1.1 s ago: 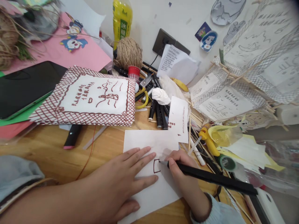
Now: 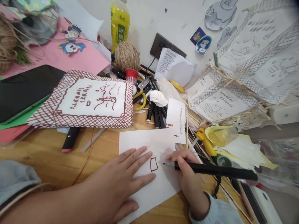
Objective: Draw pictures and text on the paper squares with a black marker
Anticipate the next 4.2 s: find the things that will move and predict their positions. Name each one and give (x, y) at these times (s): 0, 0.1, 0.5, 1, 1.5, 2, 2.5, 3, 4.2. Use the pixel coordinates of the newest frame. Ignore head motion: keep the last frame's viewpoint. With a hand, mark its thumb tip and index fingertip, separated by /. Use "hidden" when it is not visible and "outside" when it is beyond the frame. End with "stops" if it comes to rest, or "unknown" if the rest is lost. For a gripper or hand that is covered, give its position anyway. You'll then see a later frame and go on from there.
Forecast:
black marker pen: (211, 170) (214, 175) (213, 186) (197, 186) (202, 185) (203, 181) (205, 175) (196, 183) (202, 169)
white paper square with boat drawing: (148, 170) (146, 168) (146, 166) stops
left hand: (143, 205)/(156, 177) (146, 202)/(155, 173) (142, 201)/(157, 171) (147, 204)/(156, 170) (147, 204)/(156, 171) (146, 203)/(157, 172) (146, 204)/(157, 173) (147, 204)/(156, 172) (145, 204)/(157, 176)
right hand: (176, 156)/(175, 166) (180, 155)/(177, 159) (173, 166)/(171, 161) (156, 169)/(154, 173) (160, 167)/(157, 172) (165, 161)/(162, 172) (170, 158)/(168, 169) (156, 169)/(153, 171) (168, 158)/(166, 168)

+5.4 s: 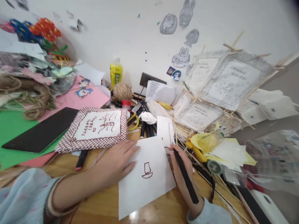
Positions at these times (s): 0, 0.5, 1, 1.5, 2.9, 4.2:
black marker pen: (184, 174) (187, 167) (205, 164) (214, 172) (176, 174) (176, 172)
white paper square with boat drawing: (145, 173) (145, 178) (161, 159) (148, 165) (145, 177) (145, 178)
left hand: (133, 160)/(139, 149) (134, 148)/(140, 138) (151, 158)/(149, 147) (142, 153)/(141, 151) (138, 157)/(142, 151) (138, 157)/(139, 153)
right hand: (172, 151)/(169, 146) (172, 154)/(172, 146) (189, 147)/(190, 140) (203, 148)/(195, 144) (154, 173)/(160, 183) (156, 174)/(160, 182)

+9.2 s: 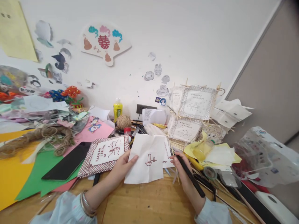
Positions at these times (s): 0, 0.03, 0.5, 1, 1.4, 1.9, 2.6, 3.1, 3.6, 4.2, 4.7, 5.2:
black marker pen: (189, 175) (188, 174) (188, 180) (204, 181) (175, 173) (171, 177) (172, 174) (171, 176) (171, 177) (171, 177) (170, 178) (170, 180)
white paper square with boat drawing: (147, 159) (148, 160) (150, 166) (155, 194) (156, 200) (157, 202) (158, 204) stops
left hand: (139, 155)/(140, 153) (140, 155)/(140, 153) (141, 158)/(140, 156) (148, 175)/(150, 175) (147, 183)/(157, 165) (147, 193)/(158, 183) (145, 192)/(157, 180) (144, 191)/(158, 182) (143, 191)/(158, 181) (143, 191)/(157, 181) (141, 190)/(158, 183) (140, 191)/(157, 181)
right hand: (176, 158)/(176, 154) (173, 160)/(174, 155) (170, 163)/(175, 156) (181, 161)/(177, 160) (159, 174)/(160, 178) (155, 178)/(160, 188) (157, 179)/(161, 186) (155, 180)/(158, 186) (155, 181)/(159, 187) (155, 183)/(158, 188) (153, 183)/(155, 188) (154, 185)/(157, 191)

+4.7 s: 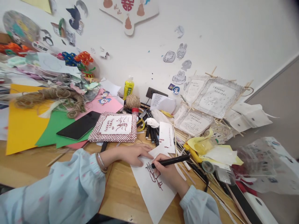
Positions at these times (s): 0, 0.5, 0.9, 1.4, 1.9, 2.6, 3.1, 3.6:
white paper square with boat drawing: (155, 178) (155, 179) (155, 179) (155, 179) (151, 165) stops
left hand: (142, 165)/(158, 162) (141, 165)/(157, 161) (141, 165)/(156, 160) (141, 165)/(156, 160) (142, 157)/(151, 147) (141, 165)/(150, 146) stops
right hand: (154, 161)/(154, 166) (154, 163)/(156, 169) (153, 164)/(156, 170) (156, 164)/(157, 170) (154, 165)/(157, 170) (154, 167)/(156, 173) (155, 163)/(157, 169) (158, 162)/(160, 169)

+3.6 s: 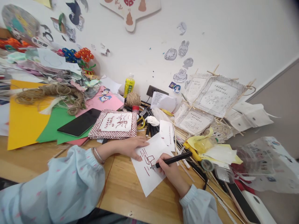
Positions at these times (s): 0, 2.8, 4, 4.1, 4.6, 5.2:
black marker pen: (172, 160) hidden (176, 159) (175, 158) (175, 157) (179, 155)
white paper square with boat drawing: (150, 162) (158, 149) (147, 166) stops
left hand: (141, 162)/(150, 145) (148, 143)/(150, 129) (143, 156)/(148, 151) stops

